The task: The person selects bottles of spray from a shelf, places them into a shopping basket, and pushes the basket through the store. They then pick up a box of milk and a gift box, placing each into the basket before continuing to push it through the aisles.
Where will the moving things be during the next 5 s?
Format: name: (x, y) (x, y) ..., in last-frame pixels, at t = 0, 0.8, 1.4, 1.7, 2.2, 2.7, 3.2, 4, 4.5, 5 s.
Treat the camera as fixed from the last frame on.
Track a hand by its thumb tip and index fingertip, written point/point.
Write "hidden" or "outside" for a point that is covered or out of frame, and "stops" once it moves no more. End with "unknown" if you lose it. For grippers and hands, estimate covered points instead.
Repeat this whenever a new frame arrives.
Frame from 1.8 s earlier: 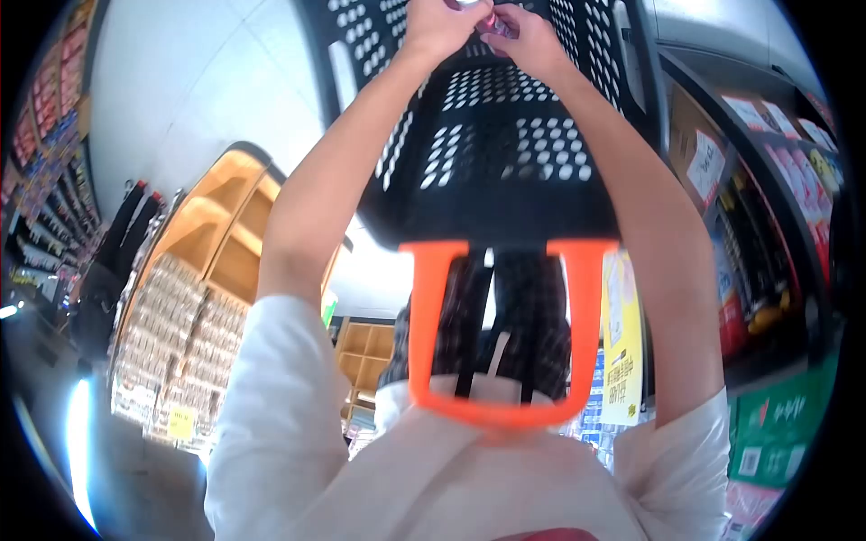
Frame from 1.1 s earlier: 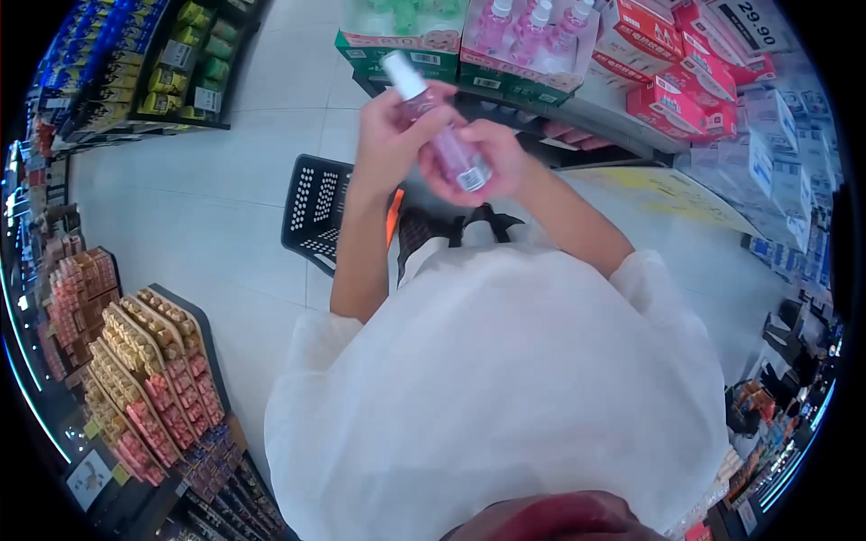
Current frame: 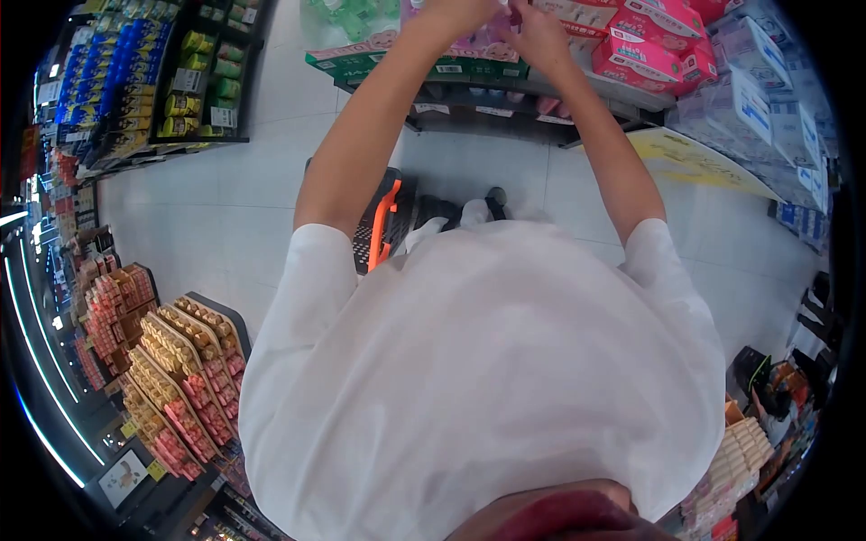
green spray bottle with white cap: hidden hidden hidden hidden (374, 171) (315, 196) (334, 154) (346, 74) (392, 0) outside
left hand: outside (492, 2)/outside (351, 215)/(350, 217) (342, 193)/(345, 195) (365, 173)/(359, 170) (309, 188)/(310, 195) (302, 124)/(312, 142) (342, 75)/(330, 68) outside outside
right hand: (499, 30)/(512, 18) (499, 22)/(510, 3) (351, 216)/(353, 214) (346, 204)/(347, 205) (368, 180)/(368, 166) (314, 197)/(315, 193) (316, 143)/(312, 150) (341, 92)/(340, 65) (364, 11)/outside (364, 6)/outside

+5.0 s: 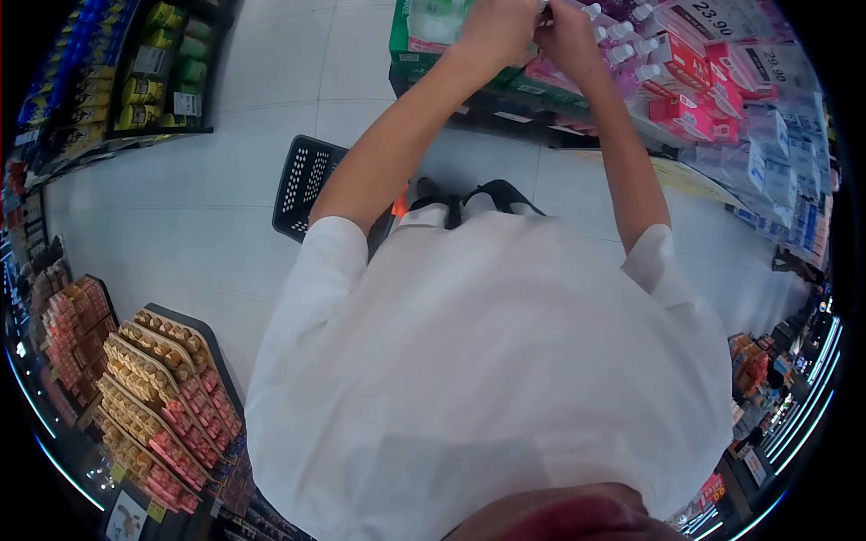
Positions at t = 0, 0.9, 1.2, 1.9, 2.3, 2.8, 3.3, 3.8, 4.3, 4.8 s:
black shopping basket with orange handle: (322, 189) (322, 189) (322, 189) (338, 204) (308, 185) (262, 166) (237, 147) (230, 131) (219, 113) (229, 77)
green spray bottle with white cap: (540, 19) (526, 28) (521, 26) (523, 12) (523, 12) hidden hidden hidden hidden hidden
left hand: (541, 15)/(530, 4) (527, 10)/(522, 1) (521, 12)/(519, 2) (398, 261)/(390, 260) (346, 235)/(339, 237) unknown
right hand: (529, 21)/(534, 7) (530, 17)/(532, 0) (522, 24)/(523, 12) (424, 233)/(394, 222) (354, 223)/(349, 216) (274, 200)/(274, 193) (229, 177)/(232, 172) (206, 180)/(212, 172) (197, 172)/(204, 166) (184, 128)/(190, 123)

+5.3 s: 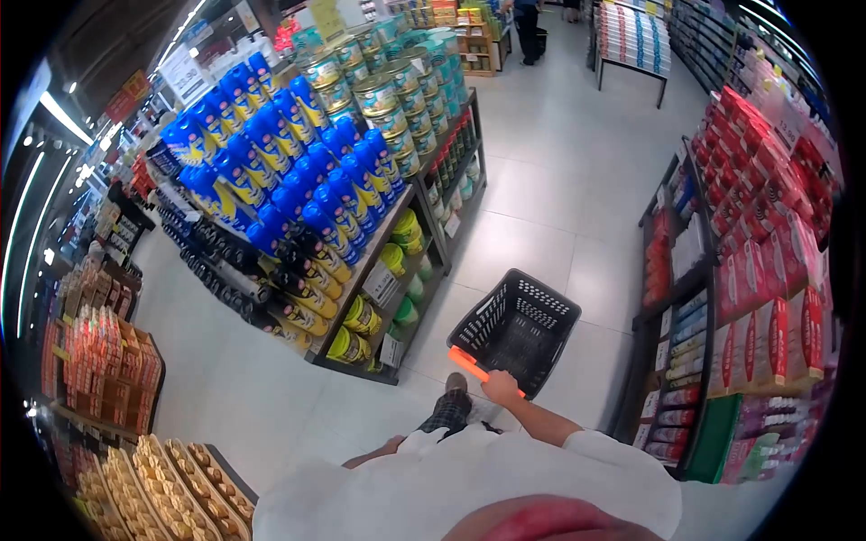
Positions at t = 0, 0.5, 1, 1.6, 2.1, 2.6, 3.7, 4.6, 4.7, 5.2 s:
black shopping basket with orange handle: (516, 334) (560, 253) (578, 202) (571, 145) (555, 118) (543, 77) (498, 58) (450, 52) (444, 52) (413, 50)
left hand: (404, 444)/(403, 443) (495, 295)/(494, 296) (489, 282)/(481, 284) (521, 209)/(516, 215) (530, 151)/(528, 154) (525, 139)/(520, 144) (505, 89)/(505, 91) (465, 78)/(465, 81) (462, 76)/(462, 79) (435, 67)/(435, 70)
right hand: (484, 384)/(489, 380) (571, 318)/(579, 317) (586, 232)/(583, 235) (609, 163)/(604, 174) (575, 130)/(570, 136) (549, 91)/(548, 88) (514, 66)/(515, 66) (468, 53)/(468, 53) (463, 52)/(462, 52) (429, 50)/(426, 49)

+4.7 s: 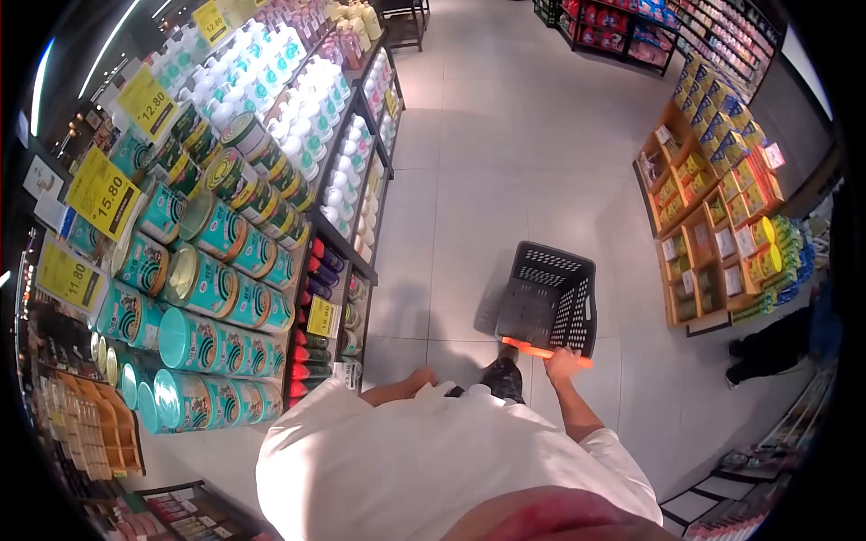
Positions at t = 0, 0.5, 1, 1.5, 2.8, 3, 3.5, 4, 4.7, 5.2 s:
black shopping basket with orange handle: (547, 300) (551, 200) (522, 135) (499, 88) (465, 24) (461, 20) (452, 11) (457, 0) outside outside
left hand: (437, 382)/(433, 383) (468, 302)/(462, 304) (472, 222)/(469, 229) (495, 131)/(495, 136) (440, 71)/(438, 74) (434, 55)/(434, 58) (433, 41)/(431, 44) (435, 25)/(433, 28) (444, 7)/(444, 8) outside
right hand: (548, 357)/(554, 353) (562, 246)/(570, 233) (545, 170)/(552, 166) (497, 111)/(506, 112) (475, 35)/(477, 32) (470, 28)/(471, 27) (459, 18)/(461, 19) (454, 6)/(458, 8) outside outside

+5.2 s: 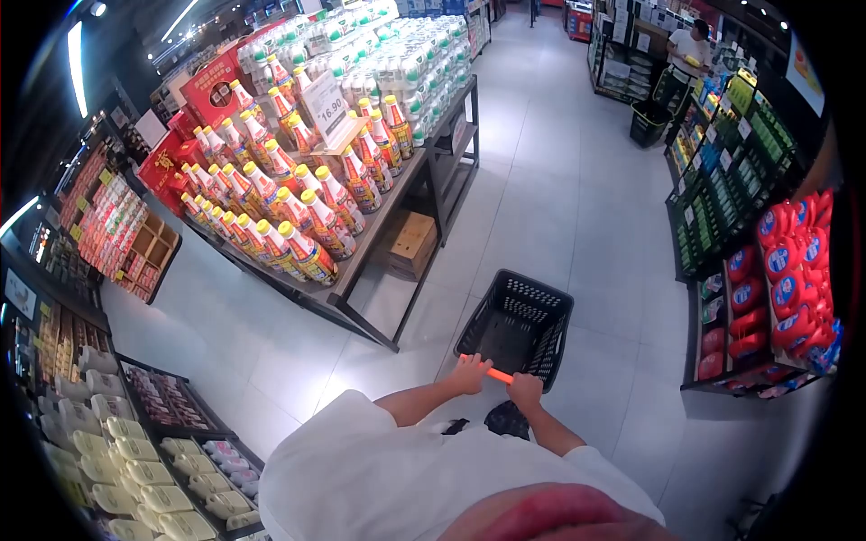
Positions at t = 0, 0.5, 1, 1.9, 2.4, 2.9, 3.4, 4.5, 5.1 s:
black shopping basket with orange handle: (514, 330) (541, 265) (536, 264) (535, 268) (536, 271) (539, 277) (525, 276) (542, 268) (532, 234)
left hand: (478, 381)/(486, 367) (525, 314)/(525, 303) (532, 322)/(530, 310) (541, 321)/(538, 318) (545, 327)/(540, 324) (535, 336)/(532, 332) (557, 327)/(555, 326) (525, 322)/(519, 319) (522, 283)/(517, 285)
right hand: (511, 383)/(517, 382) (547, 312)/(551, 310) (559, 309)/(563, 306) (557, 314)/(560, 311) (553, 325)/(556, 322) (551, 333)/(553, 329) (572, 321)/(571, 315) (545, 326)/(547, 322) (539, 286)/(546, 286)

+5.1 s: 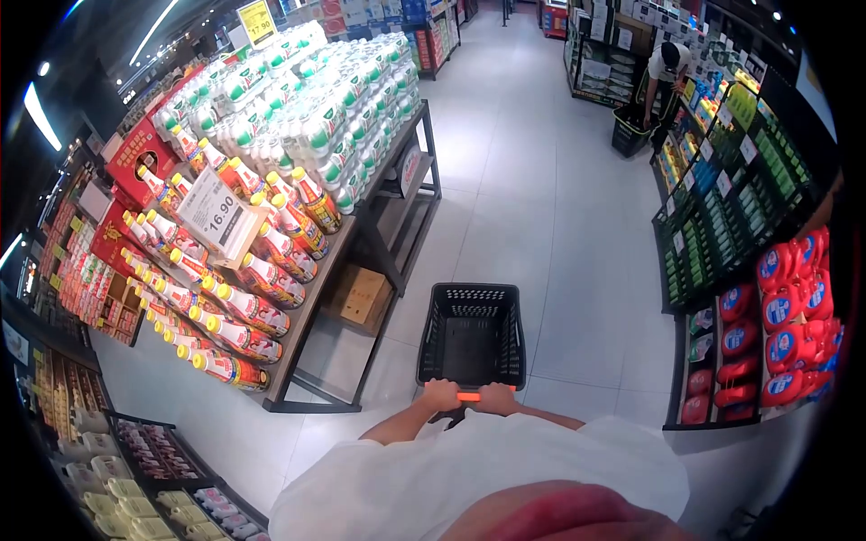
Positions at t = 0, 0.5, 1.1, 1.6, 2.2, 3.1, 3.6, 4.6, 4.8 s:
black shopping basket with orange handle: (472, 337) (469, 280) (490, 210) (490, 160) (490, 122) (472, 90) (457, 78) (434, 64) (428, 60)
left hand: (456, 400)/(452, 398) (457, 339)/(454, 336) (482, 250)/(480, 250) (492, 188)/(489, 190) (495, 144)/(492, 143) outside outside (447, 74)/(445, 74) (436, 70)/(435, 72)
right hand: (476, 402)/(486, 399) (483, 341)/(488, 339) (487, 253)/(491, 255) (496, 192)/(499, 194) (499, 143)/(502, 145) (490, 102)/(490, 103) (475, 89)/(476, 91) (448, 69)/(450, 71) (443, 65)/(446, 66)

